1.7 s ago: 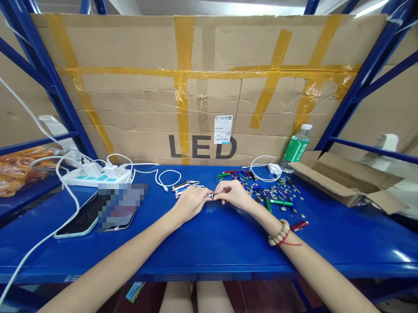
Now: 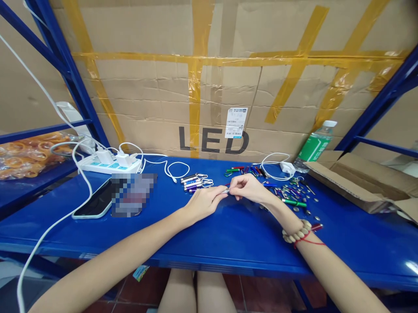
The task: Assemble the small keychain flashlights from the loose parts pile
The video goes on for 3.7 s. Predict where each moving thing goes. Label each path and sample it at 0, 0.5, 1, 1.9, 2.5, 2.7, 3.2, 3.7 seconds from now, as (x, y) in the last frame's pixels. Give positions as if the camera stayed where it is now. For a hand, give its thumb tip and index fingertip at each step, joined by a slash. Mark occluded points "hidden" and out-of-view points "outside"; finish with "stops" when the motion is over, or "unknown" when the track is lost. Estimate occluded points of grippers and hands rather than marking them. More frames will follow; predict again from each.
silver keychain flashlight: (226, 191) (223, 190) (220, 182) (222, 188) (220, 186) stops
left hand: (225, 194)/(229, 192) (223, 192)/(228, 186) (221, 183)/(225, 180) (221, 191)/(224, 192) (220, 188)/(223, 187) stops
right hand: (227, 193)/(232, 193) (224, 191)/(231, 194) (227, 184)/(225, 178) (224, 189)/(225, 190) (221, 187)/(225, 189) (221, 187)/(225, 189) (221, 186)/(224, 187) (224, 181)/(225, 186)

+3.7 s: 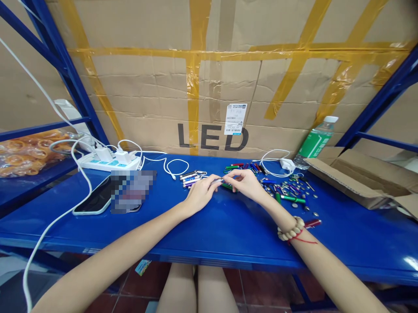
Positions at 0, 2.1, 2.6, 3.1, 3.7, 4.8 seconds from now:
silver keychain flashlight: (219, 180) (214, 174) stops
left hand: (220, 182)/(222, 182) (217, 173)/(217, 181) stops
right hand: (222, 178)/(224, 183) (286, 187)/(290, 188) unknown

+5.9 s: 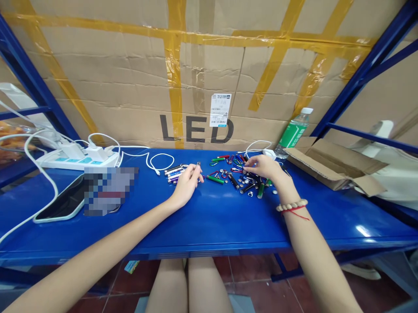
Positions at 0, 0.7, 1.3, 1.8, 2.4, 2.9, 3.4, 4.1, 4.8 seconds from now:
silver keychain flashlight: (198, 167) (199, 167) (198, 167) (198, 168) (199, 167) (199, 167) (199, 167) (203, 172) (204, 176)
left hand: (201, 166)/(202, 173) (202, 166)/(203, 173) (202, 166)/(202, 173) (201, 167)/(202, 174) (203, 166)/(203, 173) (204, 165)/(203, 172) (205, 165)/(203, 173) (208, 169)/(207, 177) (214, 179)/(208, 178)
right hand: (244, 169)/(246, 167) (250, 167)/(250, 165) (257, 166)/(257, 164) (254, 176)/(261, 175) (261, 166)/(260, 163) (268, 160)/(262, 160) (281, 149)/(281, 145) (248, 166)/(246, 166) (269, 186)/(265, 165)

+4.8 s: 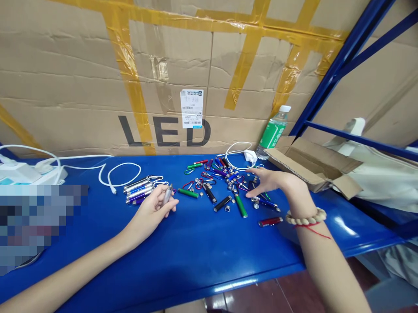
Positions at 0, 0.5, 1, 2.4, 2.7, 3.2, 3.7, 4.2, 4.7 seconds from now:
silver keychain flashlight: (167, 196) (166, 198) (169, 206) (172, 215) stops
left hand: (179, 199)/(173, 197) (182, 199)/(173, 205) (187, 207)/(171, 215) (189, 218)/(171, 225) stops
right hand: (248, 197)/(245, 171) (269, 189)/(277, 181) (259, 209)/(257, 188) (243, 174)/(256, 180) (243, 174)/(255, 182) (266, 174)/(268, 180) (246, 183)/(247, 178) (235, 186)/(229, 178) (242, 186)/(242, 173)

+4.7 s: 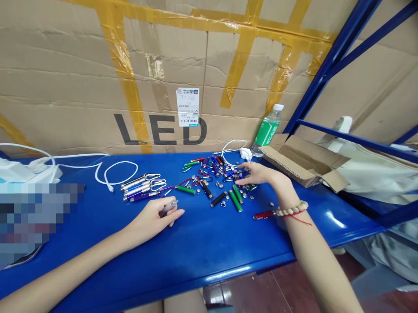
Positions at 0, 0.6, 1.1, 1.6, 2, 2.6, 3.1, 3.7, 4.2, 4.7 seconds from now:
open shallow cardboard box: (304, 163) (304, 163) (304, 163) (304, 163) (304, 163) (306, 159) (313, 166) (309, 161) stops
blue keychain flashlight: hidden (221, 175) (226, 171) (244, 161) hidden hidden hidden hidden hidden hidden
right hand: (237, 182)/(237, 169) (232, 171)/(229, 166) (228, 173)/(227, 170) (240, 163)/(242, 165) (250, 179)/(252, 175) (270, 157)/(280, 149) (266, 169)/(277, 159) (280, 168)/(282, 152) (261, 194)/(255, 185) (239, 188)/(238, 180)

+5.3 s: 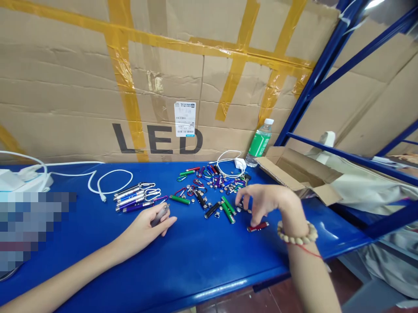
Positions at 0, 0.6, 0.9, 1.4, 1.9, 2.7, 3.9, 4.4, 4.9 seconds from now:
silver keychain flashlight: (161, 214) (163, 209) (174, 212) (174, 213) (174, 215) (178, 213) (205, 201) stops
blue keychain flashlight: hidden hidden hidden hidden hidden hidden (198, 190) (183, 205) (180, 216)
red keychain flashlight: (258, 227) (258, 227) (262, 220) hidden hidden hidden hidden hidden (236, 194)
left hand: (177, 215)/(162, 224) (172, 210)/(169, 218) (174, 214)/(175, 217) (172, 217)/(179, 210) (164, 208)/(168, 204) (171, 212)/(167, 208) (196, 198)/(195, 194) (187, 209)/(186, 206) (185, 215)/(185, 217)
right hand: (257, 228)/(238, 207) (243, 215)/(231, 198) (253, 214)/(241, 209) (225, 185)/(217, 183) (217, 185)/(215, 181) (222, 176)/(221, 172) (208, 186)/(200, 175) (234, 192)/(232, 187) (245, 190)/(242, 189)

